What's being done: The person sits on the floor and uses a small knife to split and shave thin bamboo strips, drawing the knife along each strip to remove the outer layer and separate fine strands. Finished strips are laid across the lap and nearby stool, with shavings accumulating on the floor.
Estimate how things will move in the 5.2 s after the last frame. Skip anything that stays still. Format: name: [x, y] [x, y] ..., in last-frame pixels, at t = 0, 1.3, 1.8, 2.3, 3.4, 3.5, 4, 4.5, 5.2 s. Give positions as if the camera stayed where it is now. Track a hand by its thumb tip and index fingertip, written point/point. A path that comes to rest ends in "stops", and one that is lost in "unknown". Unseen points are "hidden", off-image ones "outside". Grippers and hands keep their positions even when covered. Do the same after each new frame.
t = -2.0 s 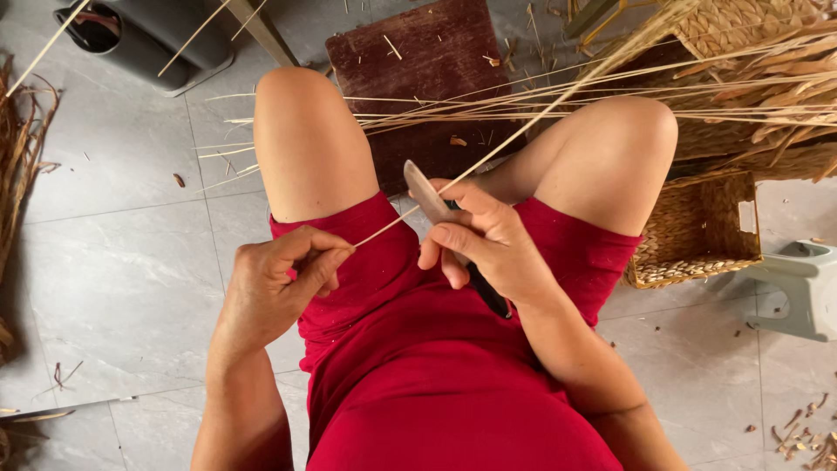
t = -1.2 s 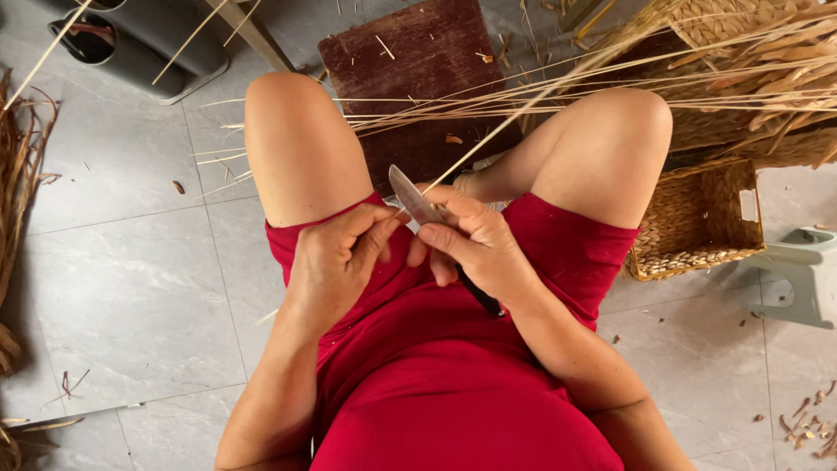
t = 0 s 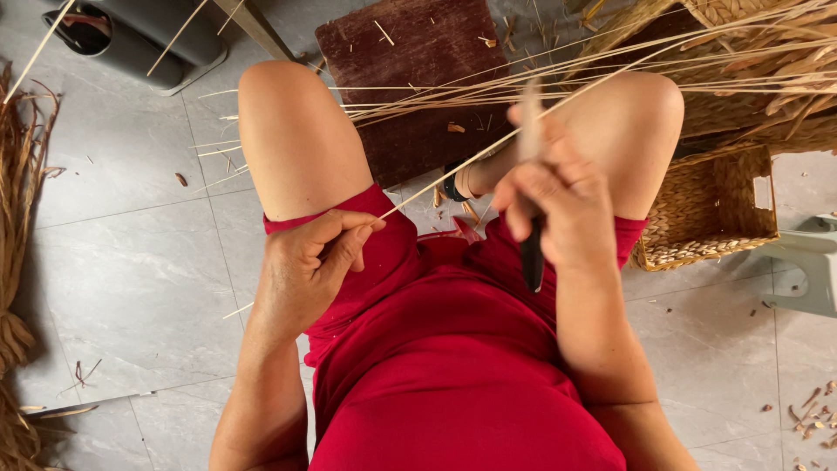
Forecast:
small black-handled knife: [531, 190] [539, 203] [524, 214] [531, 208] [470, 239] [512, 215] [465, 242] [547, 199] [516, 214]
thin bamboo strip: [477, 156] [476, 146] [477, 139] [492, 166] [482, 179] [476, 177] [478, 185] [474, 170] [462, 176]
left hand: [367, 226]/[375, 223] [370, 226]/[379, 220] [361, 229]/[370, 223] [348, 240]/[354, 232] [367, 244]/[376, 235] [347, 244]/[356, 235] [344, 244]/[352, 236] [296, 249]/[305, 240] [303, 243]/[312, 235]
right hand: [523, 166]/[518, 114] [533, 183]/[564, 110] [517, 183]/[542, 117] [526, 174]/[519, 138] [455, 225]/[442, 199] [499, 192]/[490, 165] [456, 229]/[443, 188] [540, 174]/[534, 131] [509, 193]/[498, 150]

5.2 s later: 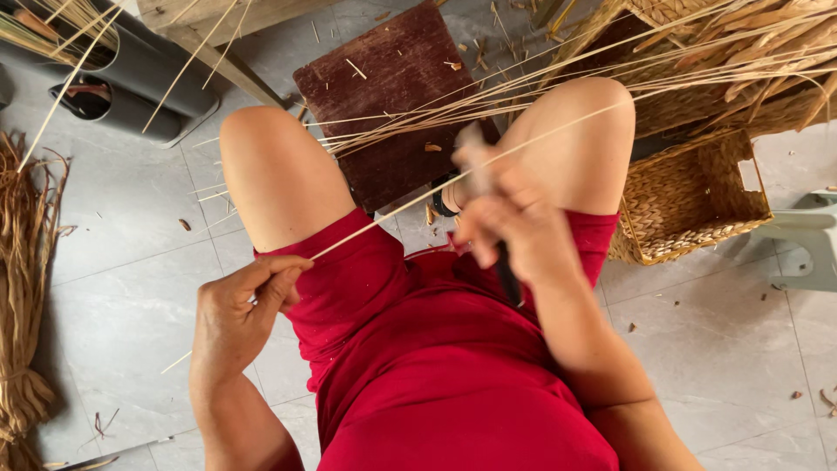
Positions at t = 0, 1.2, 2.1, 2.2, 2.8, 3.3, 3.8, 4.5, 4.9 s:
small black-handled knife: [493, 218] [530, 190] [440, 249] [444, 243] [441, 246] [468, 225] [509, 190] [483, 211] [464, 227]
thin bamboo strip: [438, 188] [457, 169] [444, 198] [447, 190] [438, 191] [440, 195] [423, 166] [433, 186] [434, 186]
left hand: [295, 268]/[302, 260] [348, 240]/[357, 236] [364, 247]/[373, 242] [366, 247]/[375, 242] [364, 243]/[373, 237] [360, 246]/[369, 240] [292, 252]/[303, 246] [318, 275]/[320, 239] [359, 237]/[372, 234]
right hand: [483, 200]/[469, 160] [525, 164]/[519, 123] [427, 240]/[412, 201] [429, 230]/[412, 205] [427, 235]/[409, 200] [458, 215]/[448, 171] [503, 161]/[494, 125] [470, 190]/[455, 163] [448, 209]/[434, 176]

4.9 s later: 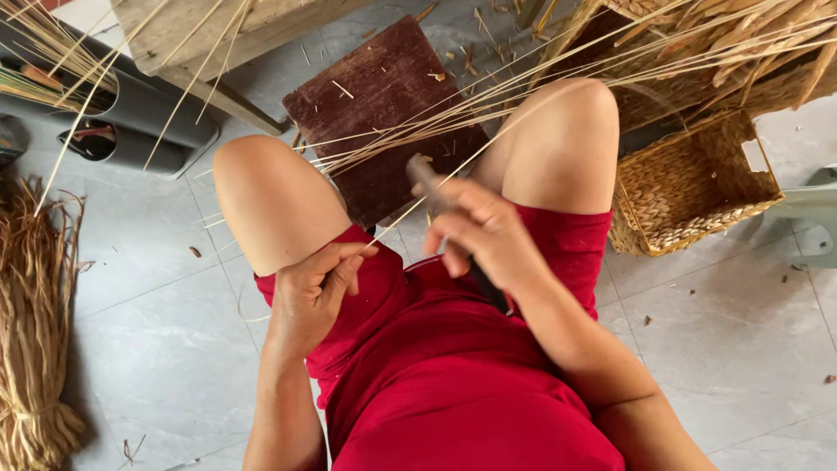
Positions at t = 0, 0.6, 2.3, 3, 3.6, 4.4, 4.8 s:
small black-handled knife: [459, 235] [457, 241] [372, 232] [446, 216] [523, 191] [507, 207] [458, 231]
thin bamboo strip: [425, 198] [416, 211] hidden [412, 174] [418, 200] [409, 219] [416, 209]
right hand: [442, 219]/[425, 188] [440, 226]/[422, 201] [381, 241]/[358, 200] [431, 198]/[413, 171] [512, 165]/[501, 137] [495, 182]/[485, 157] [442, 220]/[428, 194]

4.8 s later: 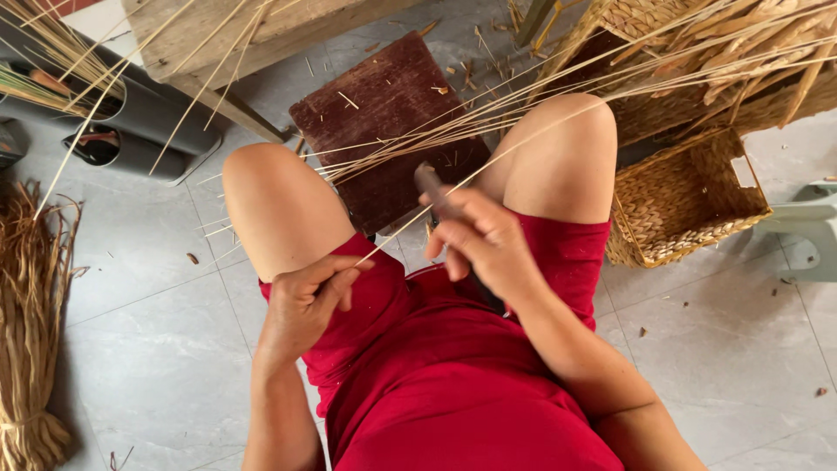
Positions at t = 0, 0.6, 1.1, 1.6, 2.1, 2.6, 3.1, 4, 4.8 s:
small black-handled knife: [459, 238] [457, 240] [483, 220] [551, 187] [617, 170] [706, 168] [441, 250] [495, 222] [532, 223]
thin bamboo strip: [418, 216] [412, 218] [405, 219] [397, 223] [391, 231] [361, 226] [363, 235] [393, 227] [353, 213]
left hand: [355, 271]/[367, 264] [337, 277]/[347, 272] [329, 287]/[338, 273] [304, 287]/[315, 282] [293, 292]/[304, 287] [292, 289]/[305, 286] [302, 288]/[315, 285] [329, 276]/[340, 273] [302, 278]/[315, 272]
right hand: [444, 227]/[430, 202] [437, 226]/[425, 200] [467, 196]/[457, 171] [547, 155]/[545, 127] [623, 134]/[637, 103] [739, 128]/[765, 102] [427, 242]/[409, 199] [476, 199]/[466, 169] [512, 187]/[514, 141]

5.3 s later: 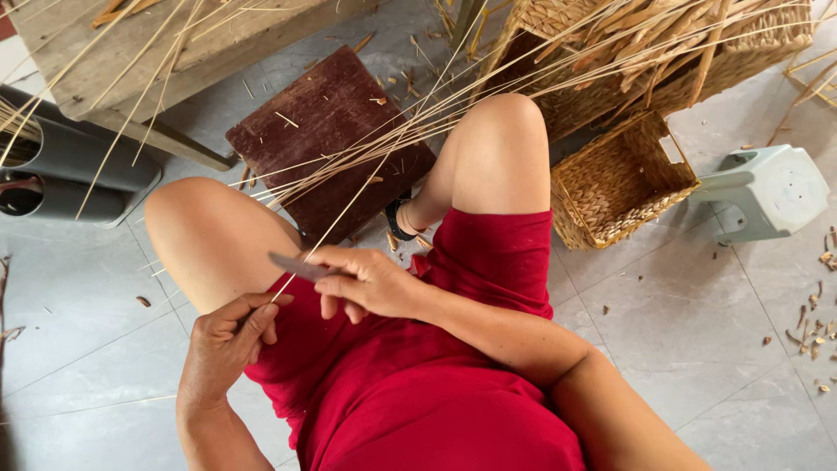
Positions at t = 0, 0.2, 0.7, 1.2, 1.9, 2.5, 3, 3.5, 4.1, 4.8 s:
small black-handled knife: [340, 280] [388, 235] [430, 217] [363, 272] [453, 206] [360, 277] [455, 205] [411, 239] [766, 96] [472, 100]
thin bamboo strip: [311, 254] [319, 245] [324, 249] [308, 253] [329, 244] [320, 255] [349, 241] [351, 243] [304, 133] [351, 49]
left hand: [271, 306]/[284, 301] [271, 305]/[284, 301] [271, 307]/[282, 302] [272, 301]/[283, 295] [272, 305]/[284, 299] [293, 295]/[304, 291] [299, 293]/[311, 290] [296, 295]/[307, 286] [208, 182]/[209, 171] [323, 74]/[321, 74]
right hand: [321, 281]/[297, 261] [364, 228]/[346, 201] [413, 198]/[400, 168] [352, 278]/[326, 241] [434, 181]/[425, 149] [341, 287]/[313, 258] [435, 183]/[421, 153] [391, 241]/[366, 213] outside [444, 72]/[430, 60]

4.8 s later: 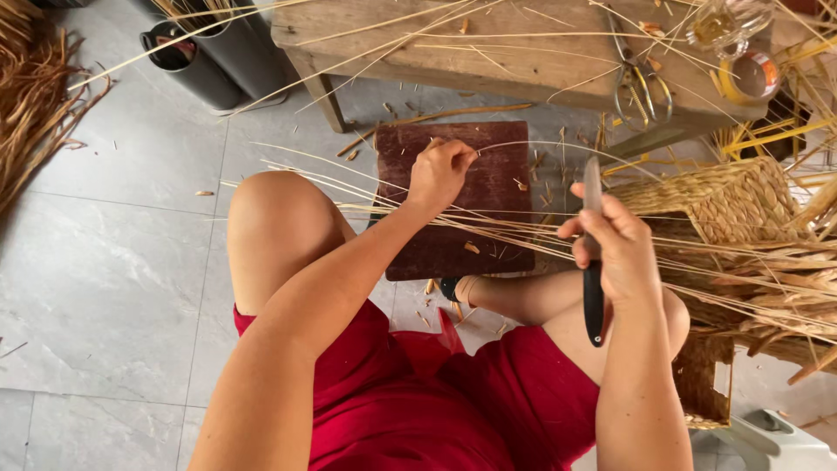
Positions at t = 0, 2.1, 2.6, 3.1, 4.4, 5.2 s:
small black-handled knife: [592, 251] [534, 253] [529, 252] [528, 248] [510, 279] [476, 334]
thin bamboo strip: [177, 41] hidden hidden [296, 82] [445, 216] [449, 308]
right hand: [586, 213]/[578, 191] [515, 227]/[513, 203] [509, 224]/[509, 197] [511, 220]/[510, 196] [532, 236]/[514, 222] [465, 308]/[447, 306]

